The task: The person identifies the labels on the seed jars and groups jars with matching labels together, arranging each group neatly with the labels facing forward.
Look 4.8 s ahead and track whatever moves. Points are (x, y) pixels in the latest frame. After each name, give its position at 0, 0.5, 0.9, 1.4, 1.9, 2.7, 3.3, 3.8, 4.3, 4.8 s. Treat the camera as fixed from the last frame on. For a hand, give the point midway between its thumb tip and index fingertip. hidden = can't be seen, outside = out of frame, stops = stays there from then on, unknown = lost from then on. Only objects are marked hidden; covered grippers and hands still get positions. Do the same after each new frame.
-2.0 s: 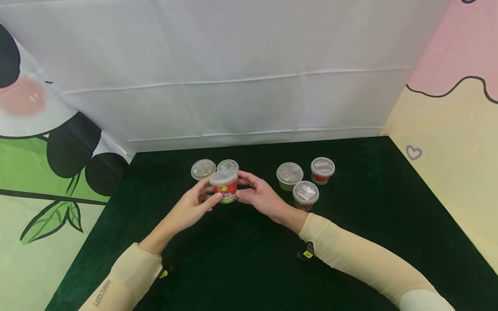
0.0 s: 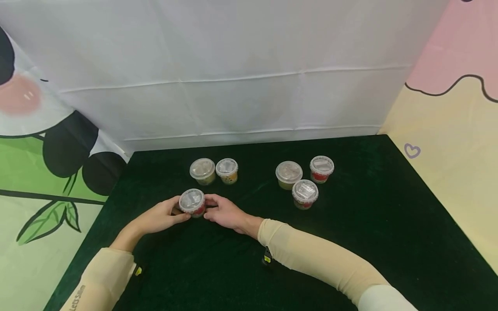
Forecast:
red-labeled seed jar: (305, 194) (305, 194) (305, 194) (305, 194) (305, 194) (305, 194) (305, 195) (300, 190) (284, 179) (272, 175)
left hand: (184, 207) (185, 207) (184, 199) (218, 184) (276, 192) (290, 198) (291, 198) (284, 192) (268, 172) (256, 167)
right hand: (196, 205) (197, 206) (202, 200) (232, 175) (289, 180) (303, 190) (304, 191) (297, 183) (284, 170) (274, 167)

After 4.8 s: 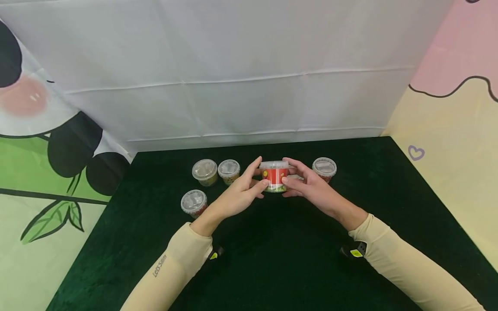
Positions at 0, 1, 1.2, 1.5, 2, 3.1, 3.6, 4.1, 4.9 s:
red-labeled seed jar: (275, 176) (275, 177) (275, 177) (273, 178) (271, 178) (261, 181) (249, 180) (237, 186) (228, 197)
left hand: (259, 168) (260, 168) (259, 168) (257, 169) (255, 170) (247, 174) (232, 174) (221, 179) (217, 192)
right hand: (277, 168) (275, 169) (274, 169) (274, 169) (272, 170) (262, 172) (252, 174) (240, 179) (228, 192)

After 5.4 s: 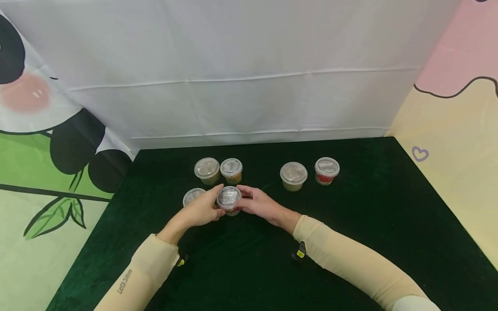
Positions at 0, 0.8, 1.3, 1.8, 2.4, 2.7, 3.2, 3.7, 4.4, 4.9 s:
left hand: (219, 196) (215, 196) (214, 194) (221, 190) (266, 182) (275, 174) (278, 178) (279, 179) stops
right hand: (228, 193) (228, 193) (230, 191) (251, 187) (289, 168) (294, 173) (295, 177) stops

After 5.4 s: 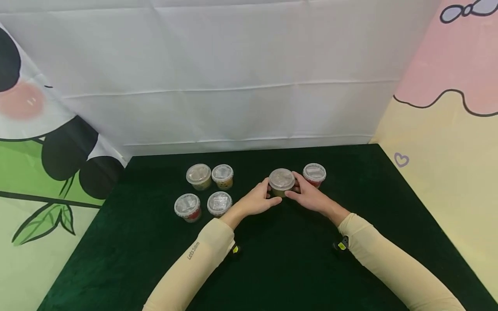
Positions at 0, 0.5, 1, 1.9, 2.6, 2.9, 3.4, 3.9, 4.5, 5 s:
yellow-labeled seed jar: (282, 182) (279, 181) (274, 171) (268, 169) (267, 169) (267, 171) stops
left hand: (272, 189) (268, 188) (259, 176) (251, 166) (250, 165) (251, 167) stops
right hand: (282, 181) (278, 179) (275, 168) (271, 163) stops

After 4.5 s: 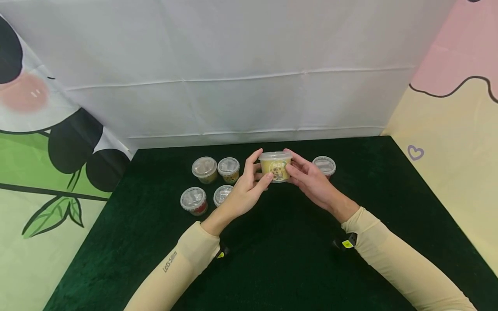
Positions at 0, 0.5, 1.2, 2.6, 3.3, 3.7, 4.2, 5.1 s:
yellow-labeled seed jar: (275, 167) (275, 168) (274, 168) (263, 166) (257, 165) (257, 166) (256, 167) (256, 171)
left hand: (260, 162) (260, 162) (258, 162) (249, 159) (246, 160) (246, 160) (245, 163) (245, 167)
right hand: (280, 157) (279, 159) (279, 159) (267, 158) (259, 157) (258, 157) (255, 159) (255, 164)

